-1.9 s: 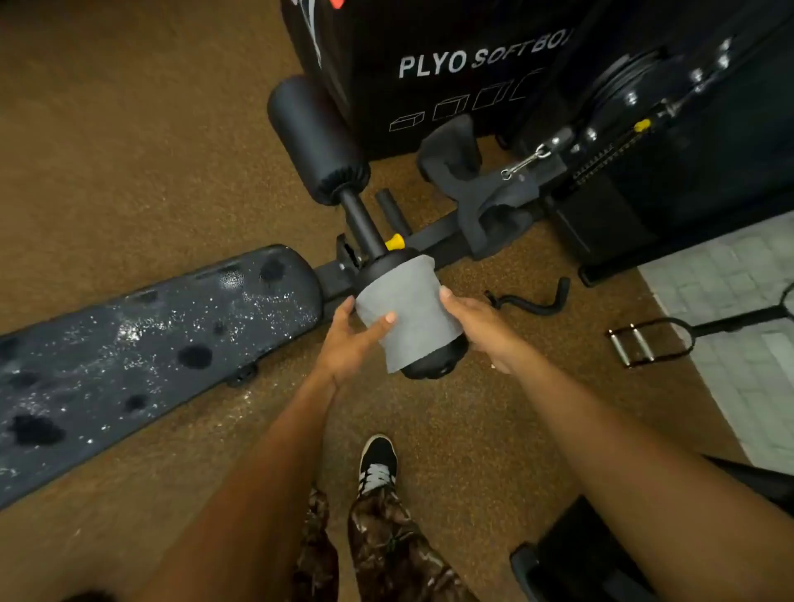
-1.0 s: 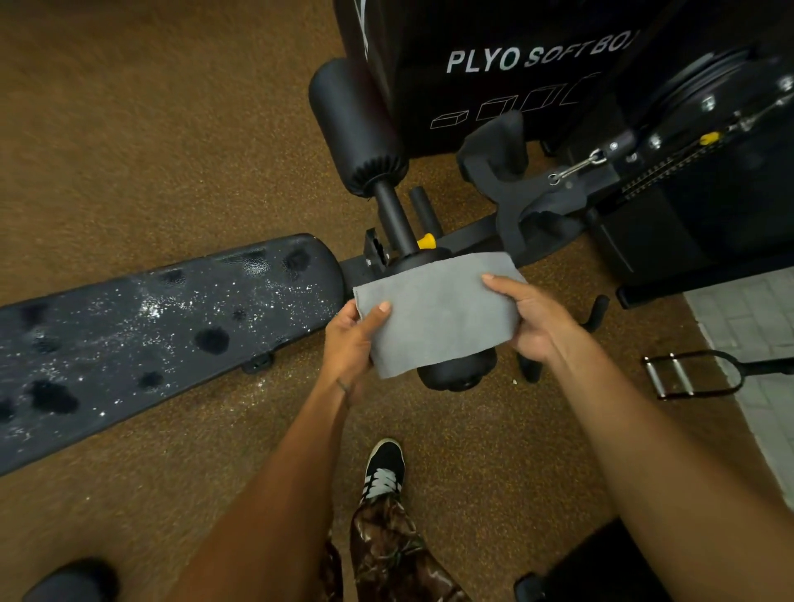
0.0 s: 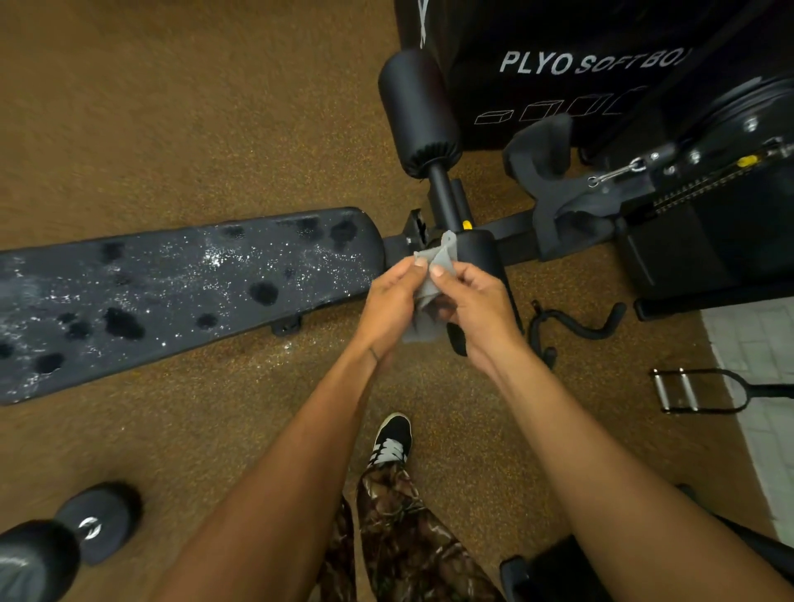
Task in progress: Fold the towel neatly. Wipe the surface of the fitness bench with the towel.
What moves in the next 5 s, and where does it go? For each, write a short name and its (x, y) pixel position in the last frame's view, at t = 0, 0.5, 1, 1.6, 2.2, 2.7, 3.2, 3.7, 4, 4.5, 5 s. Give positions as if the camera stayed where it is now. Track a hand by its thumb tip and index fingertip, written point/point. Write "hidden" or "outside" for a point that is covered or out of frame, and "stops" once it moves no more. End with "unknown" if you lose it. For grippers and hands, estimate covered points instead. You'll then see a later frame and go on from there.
grey towel: (432, 285) (413, 276) (390, 250) (402, 262) (396, 266) (370, 298) (363, 257) (346, 247) (348, 238) (351, 228) (349, 224)
left hand: (424, 265)/(445, 263) (381, 237)/(392, 257) (398, 266)/(406, 266) (380, 260)/(371, 228) (387, 242)/(356, 228) (354, 286)/(353, 277) (313, 279)/(308, 248) (326, 291)/(310, 264) (335, 297)/(309, 259) stops
right hand: (434, 270)/(427, 265) (443, 268)/(441, 262) (408, 258)/(398, 248) (419, 242)/(396, 242) (434, 216)/(413, 221) (372, 293)/(370, 286) (369, 248)/(366, 233) (334, 273)/(329, 241) (344, 258)/(343, 231) (353, 247)/(350, 221) (350, 239)/(350, 214)

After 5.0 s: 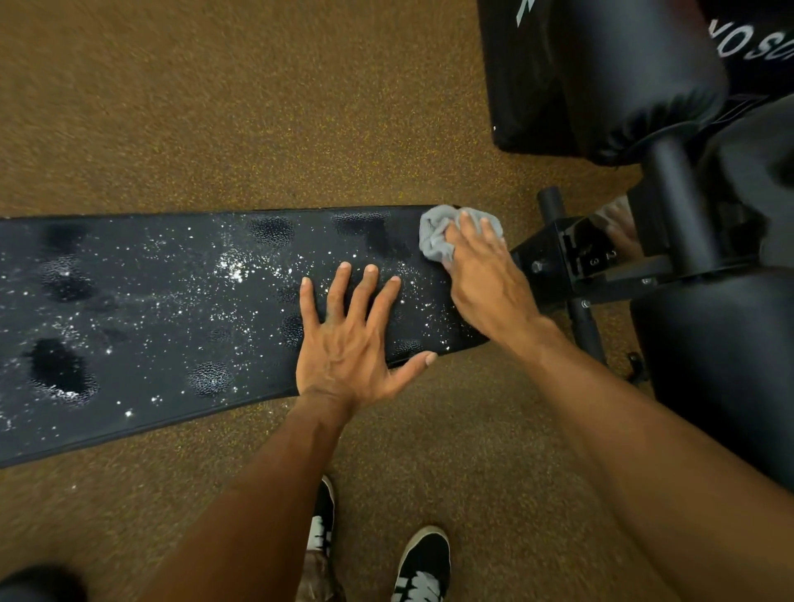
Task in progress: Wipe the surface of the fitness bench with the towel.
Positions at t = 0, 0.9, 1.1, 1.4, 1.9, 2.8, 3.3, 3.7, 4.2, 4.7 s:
grey towel: (457, 232) (483, 275) (470, 241) (480, 287) (478, 275) (468, 305) (456, 326) (465, 318) (450, 344) (443, 340)
left hand: (431, 351)/(387, 282) (430, 354)/(386, 283) (429, 354)/(387, 282) (425, 352)/(388, 281) (420, 353)/(387, 281) (414, 353)/(387, 282) (405, 350)/(387, 282) stops
right hand: (457, 256)/(458, 216) (485, 306)/(488, 264) (452, 265)/(461, 224) (480, 318)/(484, 272) (466, 303)/(473, 260) (448, 338)/(451, 292) (443, 362)/(440, 313) (449, 351)/(451, 305) (437, 383)/(434, 331) (445, 382)/(428, 334)

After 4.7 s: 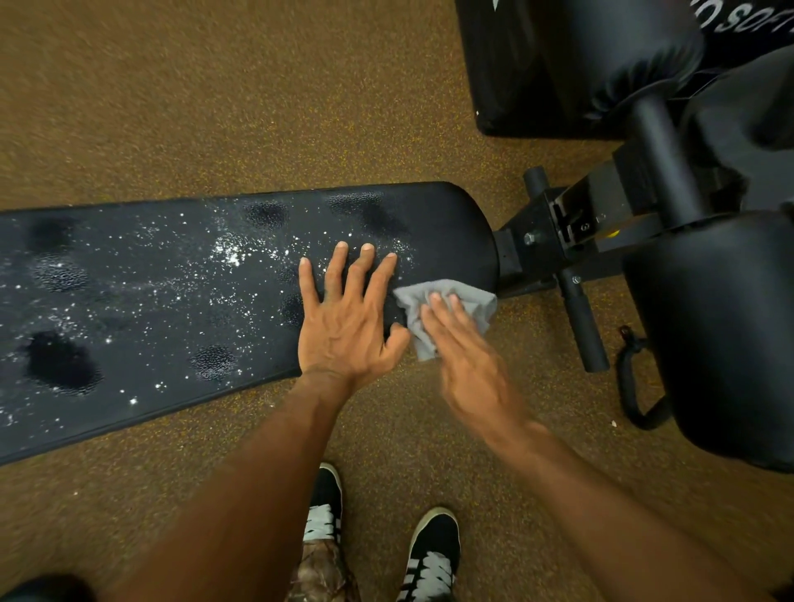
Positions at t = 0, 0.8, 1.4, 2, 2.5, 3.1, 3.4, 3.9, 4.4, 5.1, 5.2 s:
grey towel: (443, 313) (438, 285) (406, 221) (413, 238) (417, 216) (429, 199) (424, 257) (444, 274) (441, 285) (406, 334) (421, 331)
left hand: (401, 321)/(383, 259) (404, 315)/(380, 260) (390, 324)/(364, 262) (392, 327)/(361, 263) (391, 328)/(361, 262) (392, 328)/(360, 262) (393, 327)/(359, 262) (391, 328)/(357, 260) (381, 325)/(358, 260) (354, 309)/(358, 255) (354, 310)/(358, 256)
right hand: (447, 353)/(427, 307) (422, 331)/(414, 282) (408, 255)/(397, 207) (432, 274)/(402, 226) (440, 250)/(409, 204) (436, 231)/(418, 182) (445, 289)/(409, 255) (460, 304)/(433, 265) (445, 320)/(427, 275) (403, 384)/(381, 333) (430, 373)/(406, 324)

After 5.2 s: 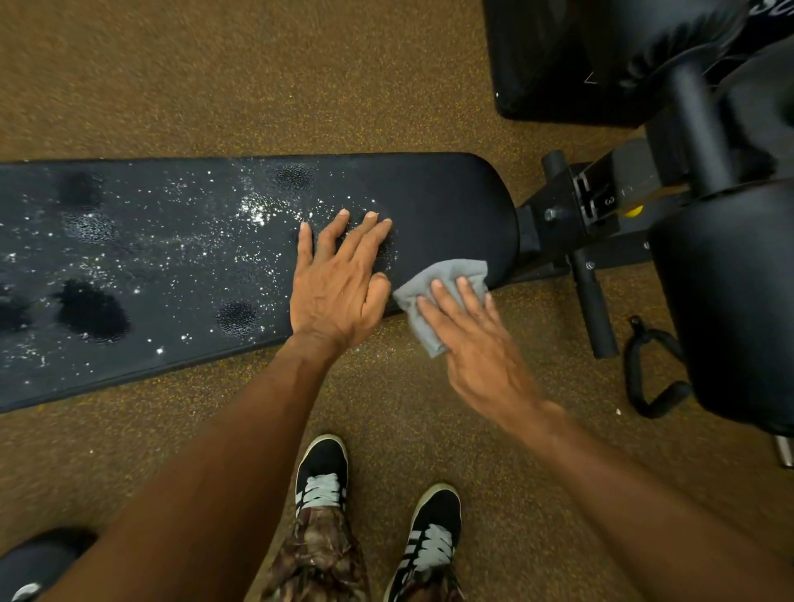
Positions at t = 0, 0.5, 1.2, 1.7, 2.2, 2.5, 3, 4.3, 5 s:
grey towel: (440, 298) (448, 261) (429, 253) (458, 244) (463, 234) (405, 206) (401, 206) (347, 169) (355, 172)
left hand: (377, 273)/(381, 221) (391, 273)/(367, 204) (392, 276)/(358, 198) (390, 278)/(359, 200) (390, 281)/(362, 205) (386, 271)/(344, 196) (385, 272)/(344, 195) (337, 240)/(309, 194) (302, 283)/(263, 228)
right hand: (448, 339)/(426, 291) (440, 293)/(437, 244) (444, 291)/(416, 246) (479, 277)/(452, 230) (479, 270)/(459, 220) (406, 246)/(383, 198) (413, 247)/(381, 203) (350, 207)/(326, 168) (369, 202)/(343, 158)

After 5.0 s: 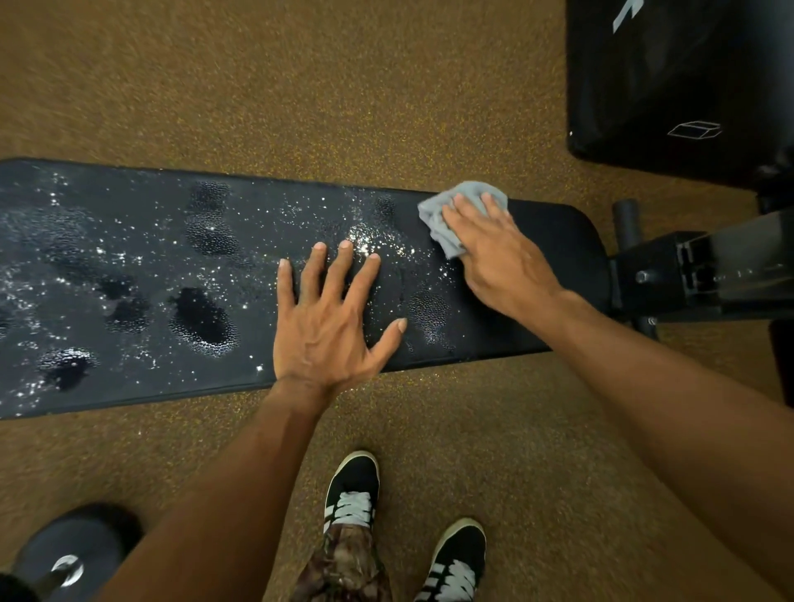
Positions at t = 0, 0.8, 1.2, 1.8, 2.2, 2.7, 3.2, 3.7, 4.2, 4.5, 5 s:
grey towel: (462, 215) (467, 256) (465, 272) (448, 277) (449, 291) (434, 332) (433, 354) (448, 369) (453, 361) (428, 344) (414, 347)
left hand: (398, 318)/(366, 259) (384, 324)/(364, 259) (385, 324)/(365, 259) (384, 323)/(364, 259) (384, 321)/(365, 258) (382, 317)/(366, 259) (381, 318)/(364, 258) (379, 319)/(365, 259) (385, 325)/(367, 260) (382, 320)/(364, 256) (368, 320)/(358, 251)
right hand: (471, 246)/(452, 200) (483, 287)/(458, 244) (484, 307)/(456, 259) (449, 310)/(432, 257) (438, 323)/(435, 269) (428, 374)/(417, 323) (433, 399)/(414, 344) (456, 414)/(434, 363) (470, 399)/(445, 348) (420, 385)/(403, 330) (419, 385)/(397, 332)

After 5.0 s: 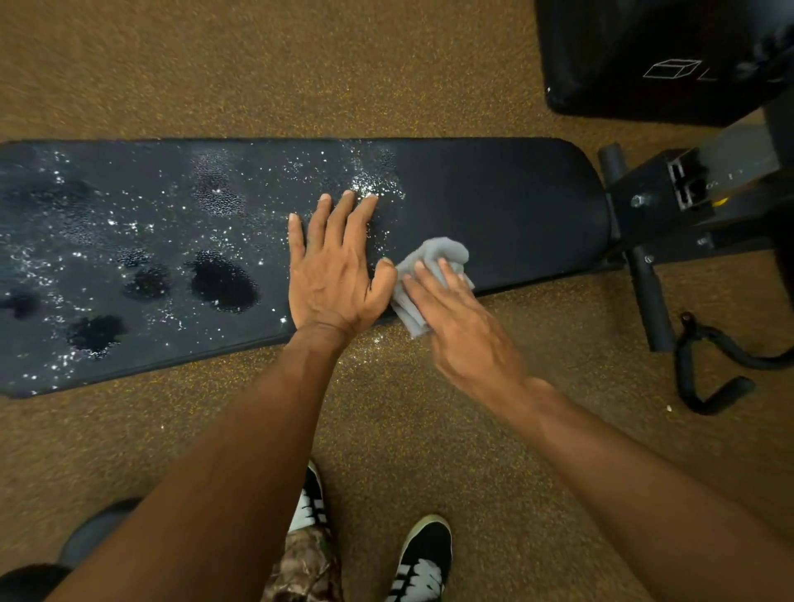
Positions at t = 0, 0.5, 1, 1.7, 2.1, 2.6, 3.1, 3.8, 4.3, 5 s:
grey towel: (429, 282) (418, 289) (425, 283) (389, 288) (401, 260) (400, 263) (407, 234) (400, 209) (401, 217) (391, 182)
left hand: (382, 260)/(363, 197) (349, 247)/(352, 203) (334, 261)/(339, 231) (323, 259)/(335, 231) (322, 260)/(334, 230) (327, 264)/(338, 237) (350, 271)/(340, 237) (359, 280)/(339, 234) stops
right hand: (438, 318)/(411, 271) (430, 332)/(406, 282) (412, 326)/(415, 274) (374, 337)/(366, 286) (379, 301)/(380, 250) (396, 309)/(383, 258) (408, 274)/(399, 225) (381, 247)/(381, 205) (399, 260)/(390, 213) (369, 213)/(368, 172)

